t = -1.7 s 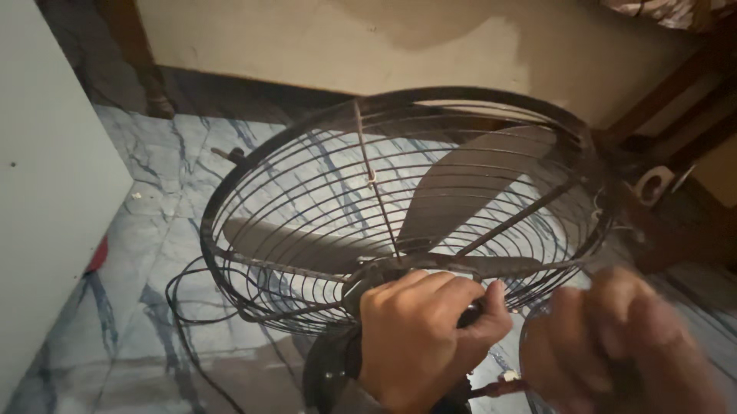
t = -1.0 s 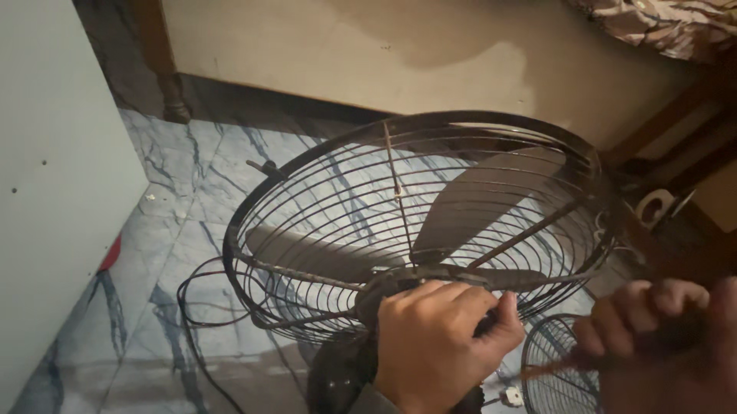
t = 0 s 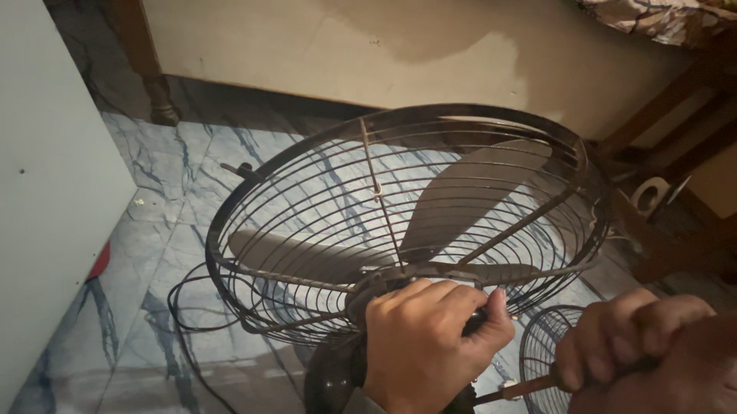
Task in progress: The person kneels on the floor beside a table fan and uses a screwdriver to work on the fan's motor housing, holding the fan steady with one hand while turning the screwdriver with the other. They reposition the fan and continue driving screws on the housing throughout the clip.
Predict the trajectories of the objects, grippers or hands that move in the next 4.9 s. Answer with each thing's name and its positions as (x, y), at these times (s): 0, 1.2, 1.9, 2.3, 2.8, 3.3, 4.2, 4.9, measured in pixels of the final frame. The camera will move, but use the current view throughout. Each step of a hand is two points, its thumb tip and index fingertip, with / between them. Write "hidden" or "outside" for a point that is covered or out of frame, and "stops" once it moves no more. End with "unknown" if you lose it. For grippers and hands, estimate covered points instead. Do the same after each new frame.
green-handled screwdriver: (567, 377) (551, 379) (543, 386) (545, 386) (541, 385) (538, 388) (525, 410) hidden
left hand: (499, 296)/(476, 311) (503, 298)/(477, 316) (506, 298)/(479, 315) (507, 298)/(480, 315) (503, 299)/(478, 313) (507, 301)/(482, 315) (512, 317)/(481, 343) (499, 301)/(468, 336)
right hand: (719, 327)/(651, 348) (652, 274)/(661, 365) (637, 281)/(655, 374) (644, 284)/(659, 376) (642, 288)/(657, 381) (625, 284)/(642, 376) (623, 295)/(626, 387) (617, 351)/(613, 404)

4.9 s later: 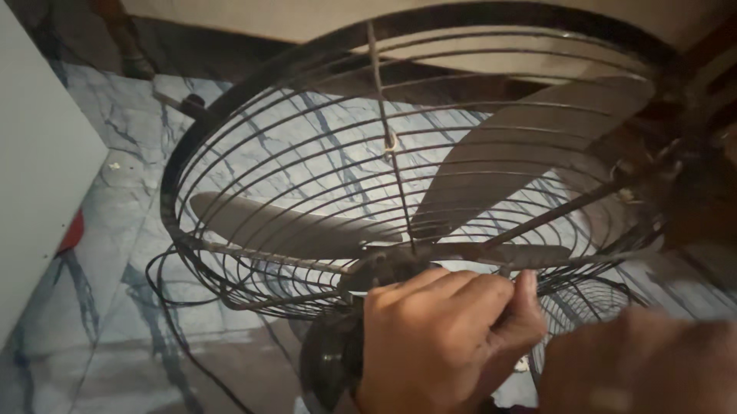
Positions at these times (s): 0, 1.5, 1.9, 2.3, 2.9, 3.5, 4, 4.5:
green-handled screwdriver: hidden (591, 391) (565, 394) (589, 346) (602, 322) (637, 368) (624, 331) (577, 330)
left hand: (531, 280)/(493, 321) (536, 274)/(501, 312) (532, 269)/(495, 302) (524, 265)/(491, 294) (513, 257)/(481, 287) (493, 254)/(465, 279) (489, 251)/(465, 275) (492, 248)/(466, 273)
right hand: (684, 343)/(669, 402) outside/(721, 378) outside/(712, 410) outside/(656, 307) (717, 289)/(620, 282) (707, 332)/(640, 317) (666, 313)/(635, 276) (617, 339)/(610, 301)

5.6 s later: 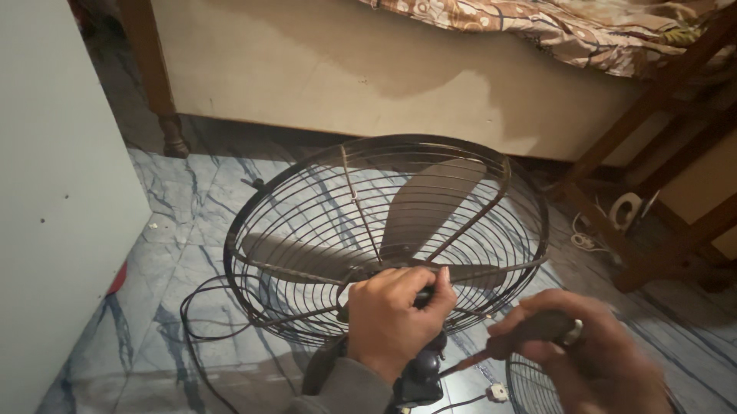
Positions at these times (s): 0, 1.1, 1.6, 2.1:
green-handled screwdriver: (512, 342) (508, 335) (504, 339) (498, 337)
right hand: (530, 343)/(529, 305) (521, 338)/(516, 300) (506, 343)/(514, 312) (502, 341)/(504, 312)

